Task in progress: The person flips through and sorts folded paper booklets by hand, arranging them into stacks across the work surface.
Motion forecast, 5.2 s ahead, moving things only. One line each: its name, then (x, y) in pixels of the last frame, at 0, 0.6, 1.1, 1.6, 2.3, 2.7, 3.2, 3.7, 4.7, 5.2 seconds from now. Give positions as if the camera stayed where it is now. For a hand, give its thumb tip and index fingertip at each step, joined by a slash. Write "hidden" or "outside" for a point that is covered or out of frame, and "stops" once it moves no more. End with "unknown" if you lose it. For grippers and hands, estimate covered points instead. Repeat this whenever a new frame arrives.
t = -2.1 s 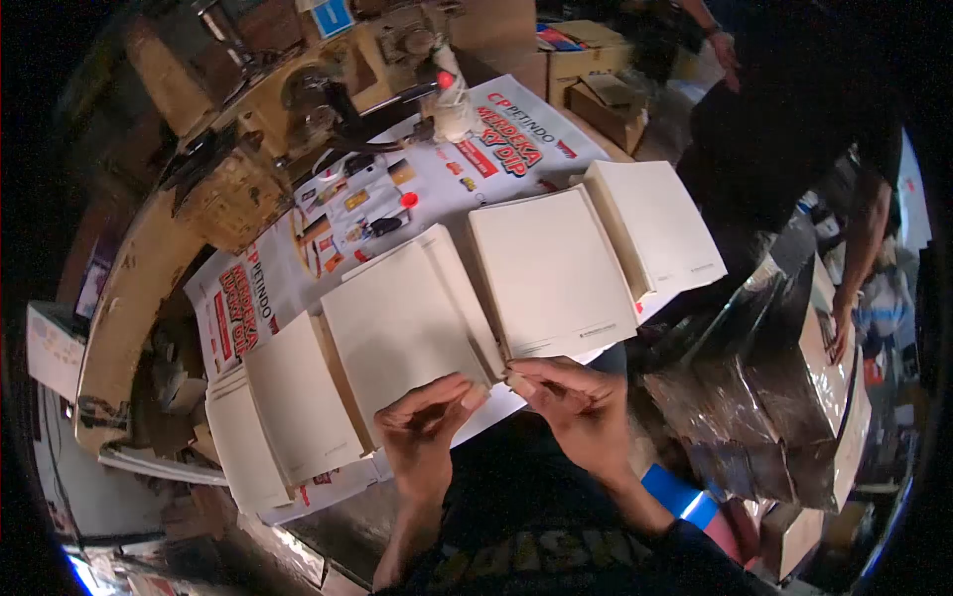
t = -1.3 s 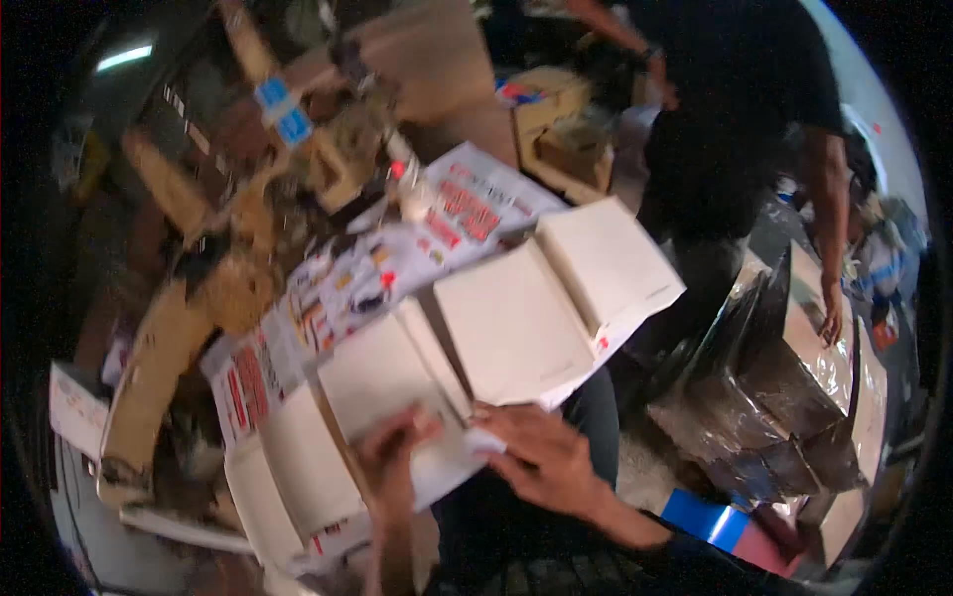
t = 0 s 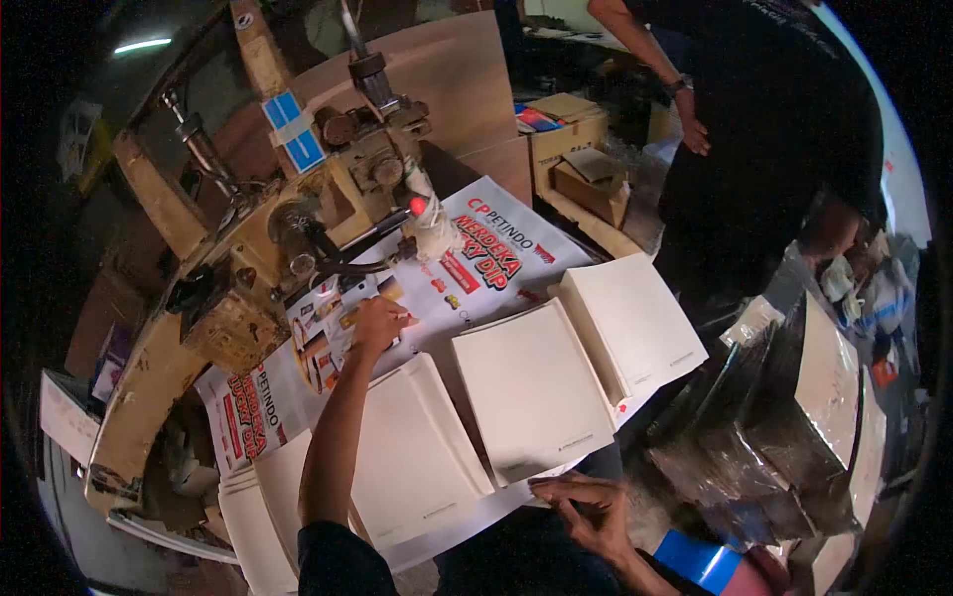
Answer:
left hand: (411, 317)/(406, 312) (423, 359)/(418, 353) (574, 530)/(548, 456) (504, 534)/(497, 491) (533, 528)/(495, 479) (450, 543)/(442, 540) outside/(433, 589) outside/(405, 573) (341, 582)/(337, 552) (343, 568)/(362, 584)
right hand: (553, 493)/(543, 485) (570, 483)/(565, 479) (581, 560)/(584, 461) (542, 586)/(544, 536) (548, 573)/(531, 503) (530, 581)/(534, 561) outside/(449, 595) outside/(417, 554) outside outside

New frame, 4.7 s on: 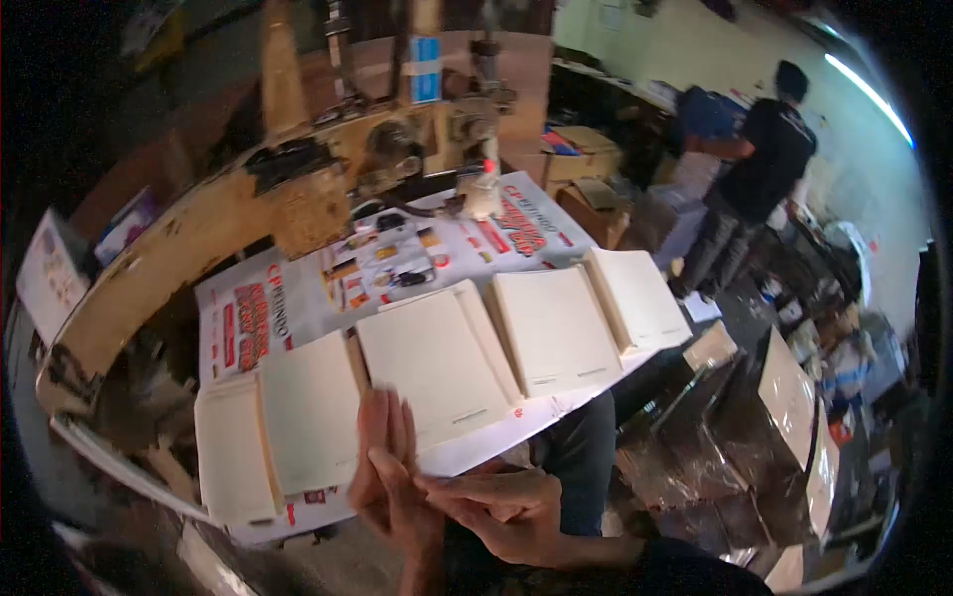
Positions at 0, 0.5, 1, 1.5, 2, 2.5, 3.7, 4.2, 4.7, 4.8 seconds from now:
left hand: (407, 441)/(400, 412) (397, 437)/(411, 462) (467, 476)/(470, 475) (516, 499)/(520, 508) (555, 494)/(531, 501) (533, 464)/(521, 450) (522, 461)/(515, 457) (524, 458)/(510, 439) stops
right hand: (440, 506)/(427, 476) (433, 507)/(438, 486) (509, 570)/(514, 558) outside outside outside (711, 449)/(711, 413) (638, 362)/(636, 334) (676, 429)/(672, 378) (691, 426)/(697, 408)

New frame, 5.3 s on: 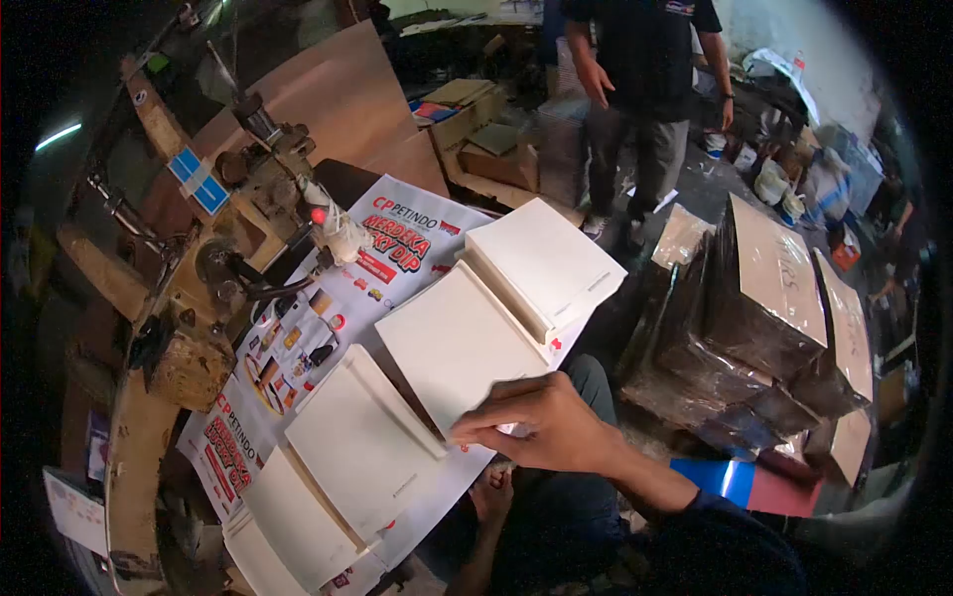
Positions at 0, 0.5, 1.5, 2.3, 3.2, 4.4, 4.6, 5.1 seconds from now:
cream folded paper booklet: (546, 261) (546, 261) (544, 258) (552, 257) (448, 338) (354, 445) (333, 453) (265, 551)
cream folded paper booklet: (298, 517) (298, 517) (298, 517) (298, 517) (298, 517) (299, 517) (274, 544) hidden
left hand: (512, 468)/(495, 463) (550, 502)/(543, 482) (534, 384)/(499, 358) (470, 373)/(460, 381) (383, 483)/(364, 472) (309, 561)/(297, 551) outside/(255, 586) (259, 583)/(223, 572)
right hand: (474, 438)/(451, 425) (477, 385)/(464, 370) (583, 240)/(589, 235) (583, 242)/(590, 228) (490, 284)/(480, 313) (368, 421)/(370, 413) (345, 462)/(347, 425) (286, 547)/(278, 518)

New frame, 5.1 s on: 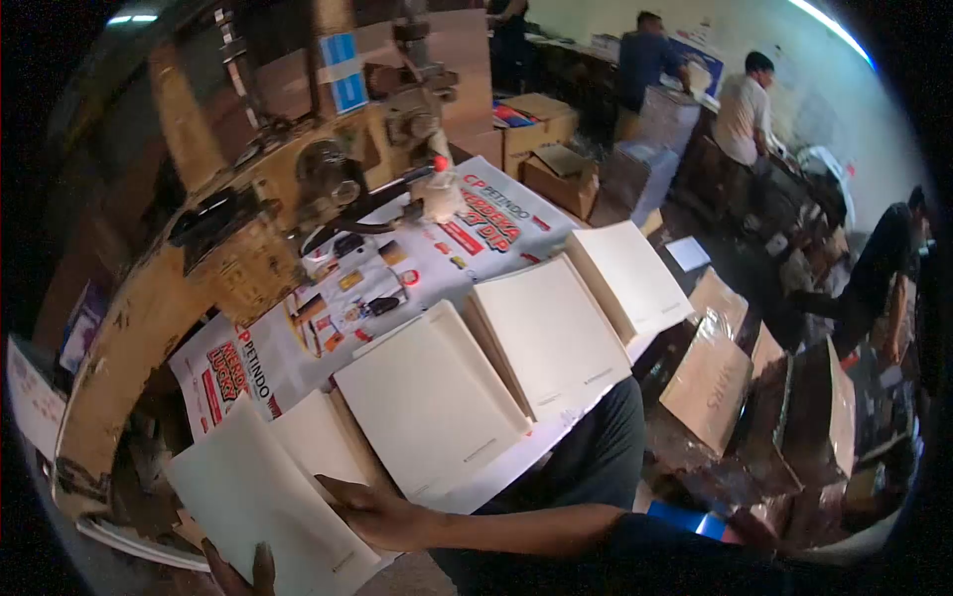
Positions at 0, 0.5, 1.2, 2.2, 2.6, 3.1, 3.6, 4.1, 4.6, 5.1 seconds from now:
cream folded paper booklet: (631, 279) (648, 312) (661, 282) (569, 327) (544, 320) (456, 399) (370, 422) (235, 531) hidden hidden
cream folded paper booklet: (427, 402) (427, 402) (427, 402) (406, 389) (393, 399) hidden hidden hidden hidden hidden
cream folded paper booklet: (320, 440) (320, 440) (320, 440) (320, 440) (320, 440) (308, 472) (255, 486) hidden hidden hidden
left hand: (255, 544)/(207, 523) (579, 370)/(557, 350) (594, 360)/(579, 372) (470, 446)/(448, 446) (428, 458)/(412, 453) (375, 528)/(334, 482) (244, 551)/(249, 532) (227, 543)/(215, 536) (264, 487)/(236, 469) (628, 372)/(610, 344)
right hand: (324, 508)/(312, 470) (717, 327)/(706, 313) (715, 279)/(714, 265) (587, 318)/(587, 293) (564, 313)/(565, 277) (460, 394)/(461, 359) (370, 438)/(386, 395) (323, 515)/(313, 487) (608, 362)/(602, 346) (681, 287)/(685, 278)

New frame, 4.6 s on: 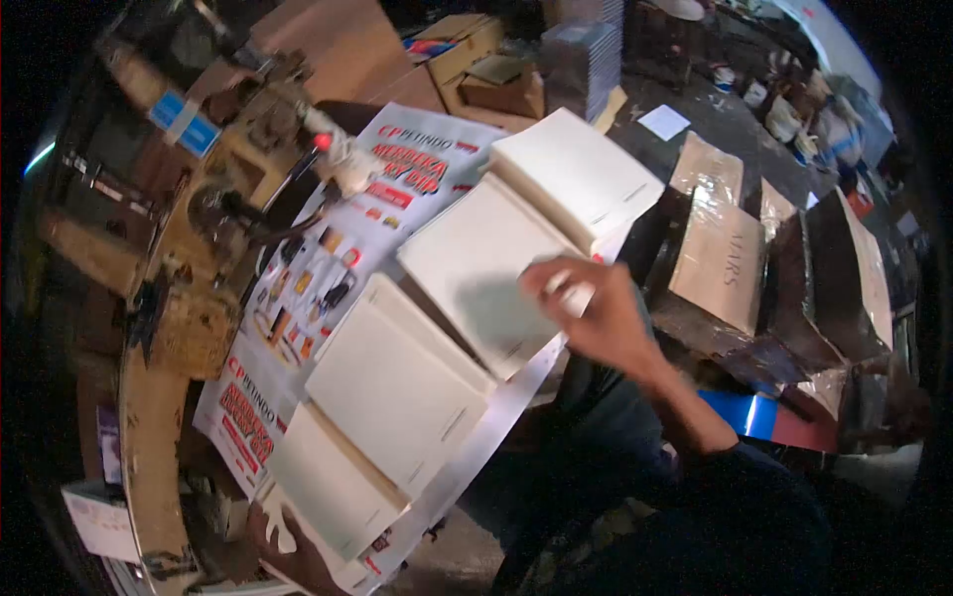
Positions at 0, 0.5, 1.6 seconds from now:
cream folded paper booklet: (578, 171) (582, 173) (489, 278)
cream folded paper booklet: (390, 387) (390, 387) (371, 390)
left hand: (282, 511)/(257, 504) (591, 293)/(559, 267) (378, 451)/(371, 437)
right hand: (550, 296)/(538, 279) (642, 167)/(645, 155) (543, 254)/(549, 229)

